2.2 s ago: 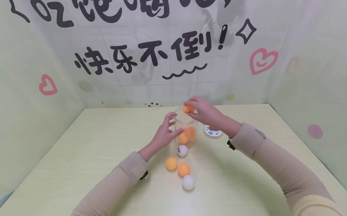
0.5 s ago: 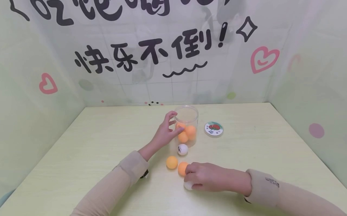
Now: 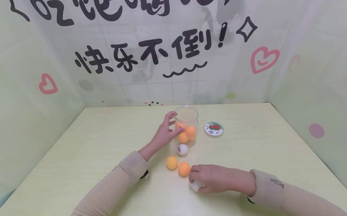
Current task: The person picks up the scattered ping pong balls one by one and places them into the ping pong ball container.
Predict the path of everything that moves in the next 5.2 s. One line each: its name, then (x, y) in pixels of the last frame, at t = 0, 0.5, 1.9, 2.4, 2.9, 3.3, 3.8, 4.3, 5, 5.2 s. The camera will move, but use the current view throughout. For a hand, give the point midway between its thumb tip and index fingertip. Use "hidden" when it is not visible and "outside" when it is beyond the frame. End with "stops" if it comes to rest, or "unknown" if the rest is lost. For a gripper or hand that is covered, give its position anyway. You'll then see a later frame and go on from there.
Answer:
white ping pong ball: (196, 185) (200, 179) (203, 146) (203, 138) (205, 128) (203, 122) (202, 116) (199, 111) (192, 108) (189, 109)
right hand: (192, 186) (195, 180) (194, 148) (196, 139) (196, 130) (196, 124) (193, 117) (190, 112) (183, 110) (180, 110)

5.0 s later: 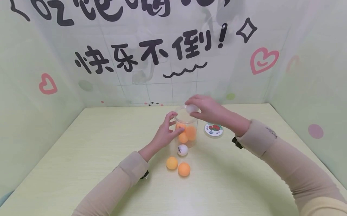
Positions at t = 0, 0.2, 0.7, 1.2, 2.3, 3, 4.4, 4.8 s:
white ping pong ball: (192, 109) (189, 110) (187, 112) (184, 128) stops
orange ping pong ball: (184, 169) (184, 169) (184, 169) (184, 169) (185, 172) (188, 171) (199, 148) (200, 146)
right hand: (183, 110) (181, 111) (178, 112) (178, 113) (181, 173) (184, 171) (193, 150) (194, 148)

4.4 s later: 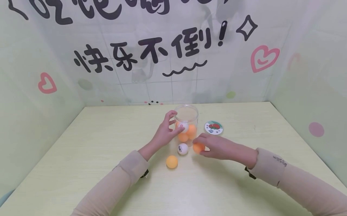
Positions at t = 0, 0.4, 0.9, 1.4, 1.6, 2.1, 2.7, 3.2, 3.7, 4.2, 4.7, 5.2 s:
orange ping pong ball: (198, 147) (199, 145) (201, 141) (202, 135) (202, 133) (200, 126) (198, 118) (195, 111) (189, 116) stops
white ping pong ball with black logo: (183, 149) (183, 149) (183, 149) (183, 149) (183, 149) (183, 149) (183, 149) (183, 149) (183, 149) (183, 149) (183, 149) (190, 150)
right hand: (192, 149) (194, 147) (194, 143) (195, 137) (195, 135) (194, 129) (192, 120) (188, 113) (186, 112) (185, 121) (181, 152) (186, 152)

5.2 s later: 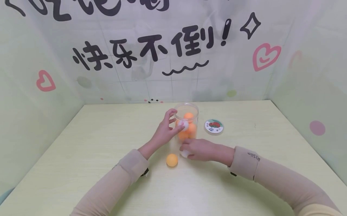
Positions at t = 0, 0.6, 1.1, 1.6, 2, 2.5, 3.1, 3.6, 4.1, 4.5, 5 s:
white ping pong ball with black logo: (184, 152) (187, 148) (192, 141) (194, 137) (197, 132) (200, 123) (199, 113) (194, 107) (188, 107) (185, 108) (181, 110)
right hand: (180, 154) (181, 148) (185, 142) (187, 138) (189, 133) (191, 125) (190, 114) (184, 108) (179, 107) (176, 107) (177, 106)

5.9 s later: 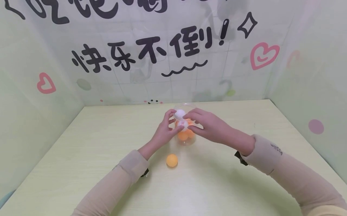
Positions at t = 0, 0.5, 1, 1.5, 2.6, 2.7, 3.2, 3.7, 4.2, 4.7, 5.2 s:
yellow-orange ping pong ball: (172, 160) (172, 160) (172, 160) (172, 160) (171, 163) (170, 163) (166, 154) (163, 130) (163, 116) (170, 107) hidden
left hand: (176, 118) (176, 119) (177, 118) (172, 117) (168, 165) (167, 164) (165, 155) (162, 132) (162, 116) (170, 107) unknown
right hand: (182, 123) (184, 114) (182, 112) (181, 112) (181, 115) stops

